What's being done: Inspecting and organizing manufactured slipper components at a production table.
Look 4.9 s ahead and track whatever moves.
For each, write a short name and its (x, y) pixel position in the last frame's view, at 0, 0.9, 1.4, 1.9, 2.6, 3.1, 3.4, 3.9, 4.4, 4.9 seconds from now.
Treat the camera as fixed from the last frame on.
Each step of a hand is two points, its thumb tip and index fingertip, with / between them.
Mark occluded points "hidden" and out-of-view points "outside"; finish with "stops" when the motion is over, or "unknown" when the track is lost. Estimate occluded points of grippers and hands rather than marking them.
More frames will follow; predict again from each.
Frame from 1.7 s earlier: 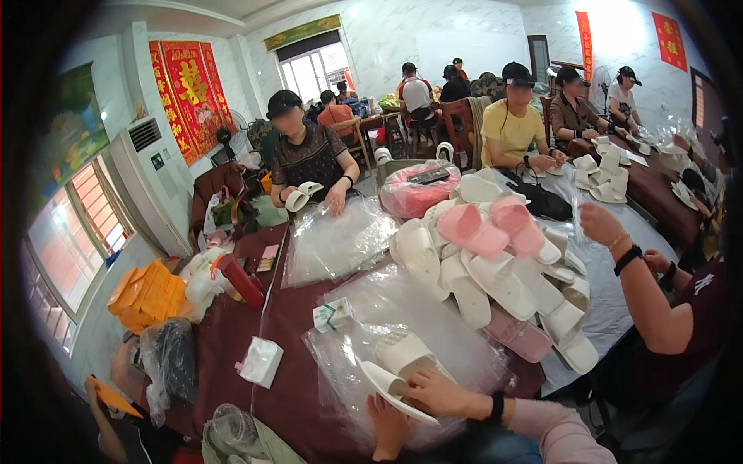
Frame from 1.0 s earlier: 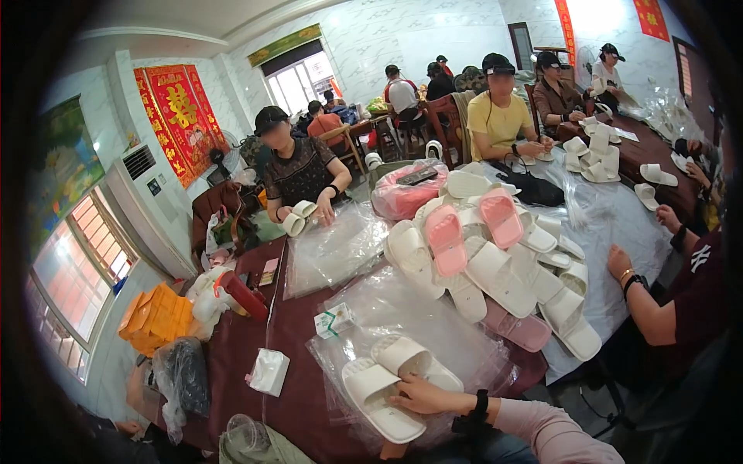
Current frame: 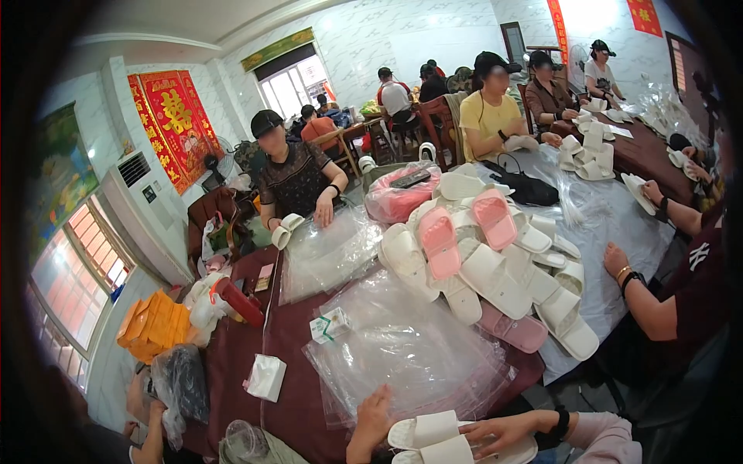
pair of white slippers: (447, 441) (447, 416) (453, 396) (458, 401) (421, 361) (410, 357) (407, 357) (404, 355) stops
clear plastic bag: (404, 354) (402, 358) (407, 361) (408, 361) (410, 369) (405, 363) (405, 362) (406, 364) (404, 363) (400, 364)
left hand: (400, 410)/(389, 387) (393, 397)/(393, 379) (418, 398)/(417, 378) (430, 405)/(435, 384) (394, 404)/(360, 387) (415, 411)/(413, 397) (411, 410)/(407, 395) (406, 414)/(412, 405) (402, 397)/(405, 395) (399, 400)/(400, 398)
right hand: (477, 456)/(451, 447) (461, 437)/(454, 422) (441, 423)/(443, 412) (454, 423)/(456, 415) (420, 393)/(424, 378) (400, 368)/(403, 351) (429, 407)/(423, 387) (474, 384)/(470, 372) (467, 383)/(464, 371) (441, 391)/(428, 392)

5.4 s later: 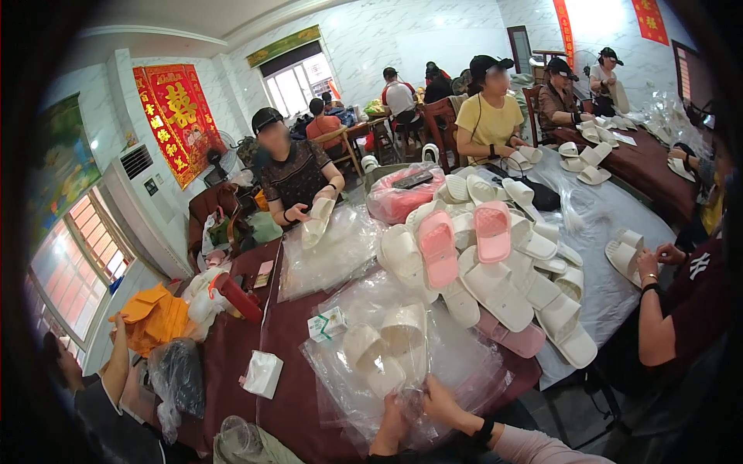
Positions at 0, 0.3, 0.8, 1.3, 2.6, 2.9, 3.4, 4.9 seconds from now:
pair of white slippers: (388, 350) (391, 351) (392, 349) (378, 351) (387, 352) (388, 353) (388, 357) (373, 366)
clear plastic bag: (390, 357) (392, 358) (393, 356) (380, 354) (387, 356) (388, 357) (388, 362) (373, 368)
left hand: (399, 391)/(414, 386) (411, 400)/(416, 395) (399, 402)/(408, 396) (404, 402)/(412, 395) (413, 412)/(414, 400) (408, 403)/(411, 392) stops
right hand: (420, 392)/(420, 372) (433, 401)/(440, 374) (424, 413)/(413, 402) (420, 416)/(408, 409) (409, 428)/(407, 400) (412, 426)/(407, 399) (418, 422)/(413, 406) (410, 419)/(416, 413)

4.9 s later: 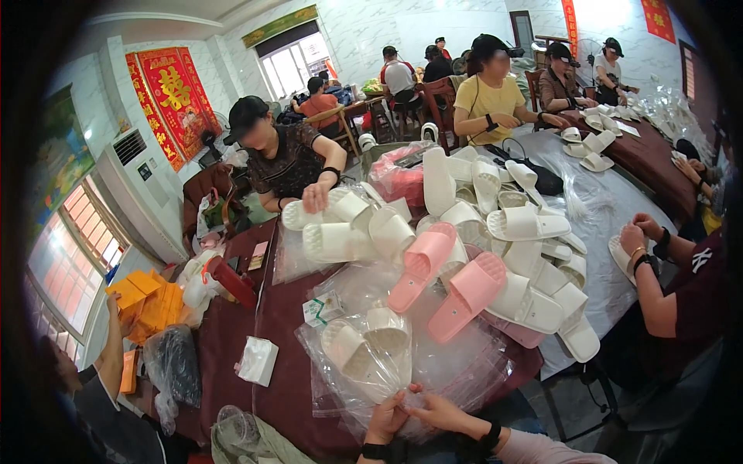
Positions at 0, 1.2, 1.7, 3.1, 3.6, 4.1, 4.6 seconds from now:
right hand: (409, 407)/(414, 401) (425, 410)/(407, 395) (427, 404)/(421, 391) (418, 410)/(408, 422) (411, 424)/(409, 428) (428, 412)/(413, 394) (421, 408)/(422, 394)

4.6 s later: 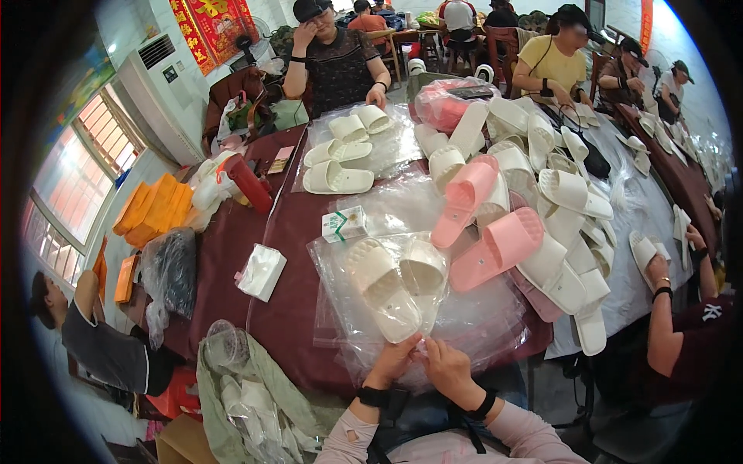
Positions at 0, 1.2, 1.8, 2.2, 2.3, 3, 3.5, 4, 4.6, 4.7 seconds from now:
pair of white slippers: (398, 284) (398, 287) (397, 287) (397, 286) (400, 286) (402, 295) (396, 305) (371, 337) (294, 426) (290, 435)
clear plastic bag: (398, 287) (398, 289) (397, 290) (397, 288) (400, 288) (402, 296) (397, 306) (371, 338) (295, 427) (290, 436)
green woven sack: (258, 404) (258, 404) (258, 404) (258, 404) (258, 404) (258, 404) (258, 404) (258, 404) (273, 433) (271, 428)
left hand: (416, 335)/(417, 328) (427, 345)/(427, 325) (423, 348)/(426, 330) (421, 345)/(428, 330) (429, 344)/(432, 328) (373, 389)/(381, 378) (281, 387)/(257, 382) (283, 405)/(270, 397) outside outside
right hand: (423, 356)/(428, 342) (449, 332)/(445, 350) (446, 337)/(446, 354) (447, 332)/(444, 347) (453, 332)/(453, 343) (459, 331)/(446, 330) (455, 336)/(442, 337) (452, 358)/(431, 352) (374, 410)/(363, 415) (360, 417)/(352, 423)

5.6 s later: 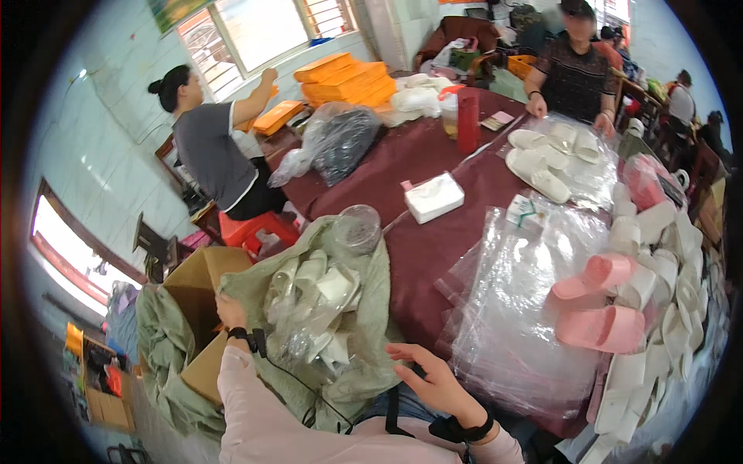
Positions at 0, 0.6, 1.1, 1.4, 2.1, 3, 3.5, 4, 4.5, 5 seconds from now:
pair of pink slippers: (599, 304) (599, 304) (599, 304) (586, 306) (590, 299) (546, 329) (541, 325) (541, 331) (549, 334) (522, 371)
green woven sack: (308, 319) (322, 306) stops
left hand: (221, 293)/(219, 295) (421, 303)/(422, 278) (504, 336)/(519, 314) (502, 339)/(515, 319) (493, 325)/(507, 300) (330, 381)/(328, 392) (341, 358)/(337, 367) (411, 333)/(403, 334) (493, 354)/(502, 338) (497, 360)/(509, 339)
right hand: (397, 371)/(391, 347) (524, 353)/(539, 339) (520, 352)/(538, 338) (547, 356)/(565, 350) (588, 330)/(590, 323) (578, 336)/(569, 331) (579, 321)/(587, 310) (529, 350)/(534, 334) (538, 344)/(545, 328) (517, 395)/(525, 371)

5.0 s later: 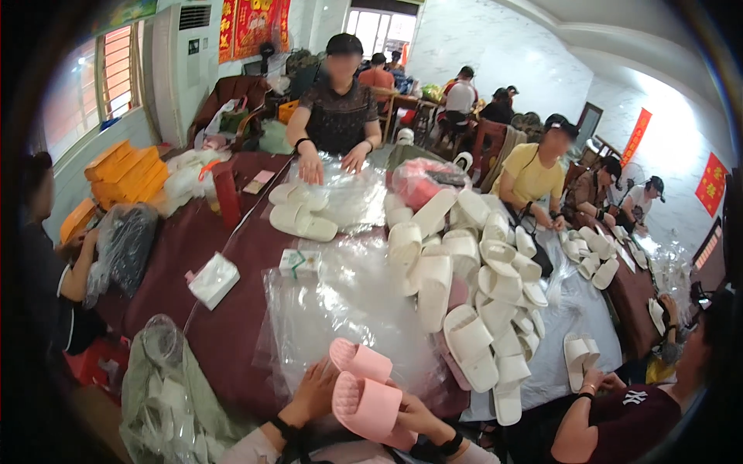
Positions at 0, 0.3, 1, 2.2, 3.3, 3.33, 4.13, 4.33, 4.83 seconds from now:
pair of pink slippers: (369, 391) (374, 413) (381, 414) (373, 407) (369, 345) (369, 342) (362, 345) (371, 345) (411, 343)
clear plastic bag: (342, 325) (342, 325) (342, 325) (345, 326) (354, 344) (353, 343) (355, 349) (374, 351) (414, 349)
small white and green box: (301, 263) (301, 263) (301, 263) (301, 263) (301, 263) (301, 263) (304, 297) (294, 303) (321, 313)
left hand: (347, 391)/(345, 370) (340, 366)/(342, 351) (360, 378)/(367, 348) (347, 356)/(356, 342) (352, 364)/(363, 348) (354, 367)/(366, 352) (312, 309)/(292, 285) (297, 309)/(275, 296) (323, 325)/(308, 301)
right hand: (380, 410)/(373, 389) (401, 435)/(384, 417) (407, 441)/(388, 423) (399, 424)/(388, 409) (359, 364)/(365, 357) (356, 362)/(363, 353) (388, 347)/(381, 337) (417, 346)/(404, 334) (466, 359)/(455, 329)

